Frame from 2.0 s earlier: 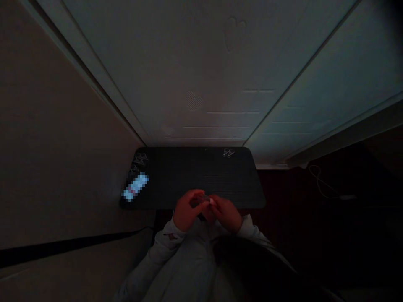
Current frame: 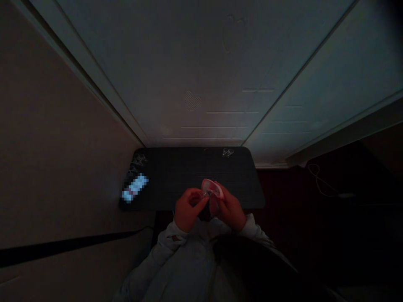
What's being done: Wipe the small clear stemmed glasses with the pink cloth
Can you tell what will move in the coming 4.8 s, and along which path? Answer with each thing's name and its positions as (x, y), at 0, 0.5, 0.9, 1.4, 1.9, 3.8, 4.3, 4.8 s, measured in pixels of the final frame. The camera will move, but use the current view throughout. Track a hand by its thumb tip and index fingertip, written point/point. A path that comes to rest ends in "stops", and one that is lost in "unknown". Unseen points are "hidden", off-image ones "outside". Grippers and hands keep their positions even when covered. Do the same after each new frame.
pink cloth: (213, 194) (216, 194) (216, 197) (216, 195) (215, 206) (212, 212) (210, 208) (209, 203)
small clear stemmed glass: (208, 193) (210, 197) (212, 199) (211, 199) (207, 202) (207, 197) (201, 197) hidden
left hand: (207, 199)/(202, 194) (209, 199)/(204, 197) (211, 200)/(207, 199) (210, 200)/(208, 200) (211, 207)/(209, 199) (209, 203)/(203, 192) (208, 203)/(198, 201) (204, 198)/(194, 200)
right hand: (217, 196)/(212, 183) (222, 198)/(216, 185) (221, 201)/(214, 186) (220, 200)/(214, 187) (215, 196)/(209, 195) (213, 201)/(207, 210) unknown

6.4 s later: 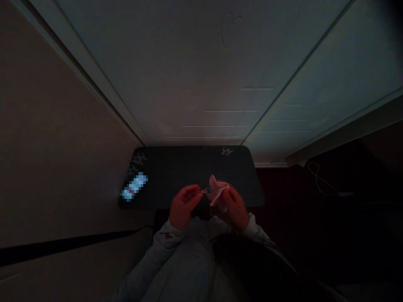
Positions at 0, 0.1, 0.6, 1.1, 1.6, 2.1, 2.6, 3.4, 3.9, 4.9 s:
pink cloth: (217, 191) (214, 194) (218, 202) (219, 204) (218, 204) (221, 204) (219, 204) (215, 203) (215, 199) (222, 201)
small clear stemmed glass: (207, 190) (207, 192) (209, 198) (208, 198) (208, 199) (210, 198) (209, 197) hidden hidden (212, 199)
left hand: (202, 194)/(198, 187) (204, 196)/(200, 188) (208, 200)/(205, 192) (209, 204)/(209, 195) (208, 203)/(208, 195) (211, 204)/(212, 195) (207, 201)/(208, 192) (205, 202)/(205, 193) (207, 204)/(205, 197) (210, 202)/(207, 195)
right hand: (223, 189)/(215, 184) (217, 193)/(211, 185) (215, 194)/(213, 197) (216, 193)/(213, 198) (212, 199)/(216, 200) (219, 189)/(218, 197) (217, 196)/(214, 196) (211, 193)/(212, 200) (209, 195)/(213, 198) (223, 186)/(221, 196)

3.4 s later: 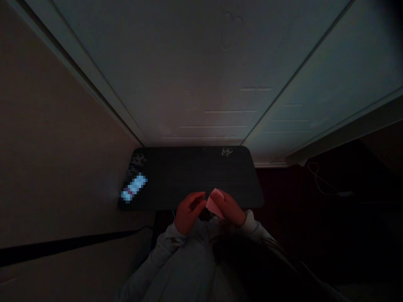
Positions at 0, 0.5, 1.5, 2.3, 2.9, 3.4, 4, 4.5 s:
pink cloth: (215, 204) (215, 200) (222, 202) (221, 210) (224, 210) (221, 207) (220, 205) (218, 201)
right hand: (212, 194)/(212, 201) (209, 196)/(213, 198) (224, 186)/(221, 197) (219, 203)/(214, 204) (218, 204)/(217, 206) (216, 199)/(215, 202) (216, 196)/(217, 198) (220, 186)/(212, 188)

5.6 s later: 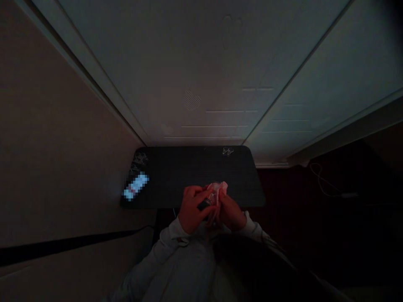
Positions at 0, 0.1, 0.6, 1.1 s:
left hand: (215, 207)/(213, 189) (215, 206)/(212, 189) (209, 202)/(211, 186) (204, 202)/(212, 189)

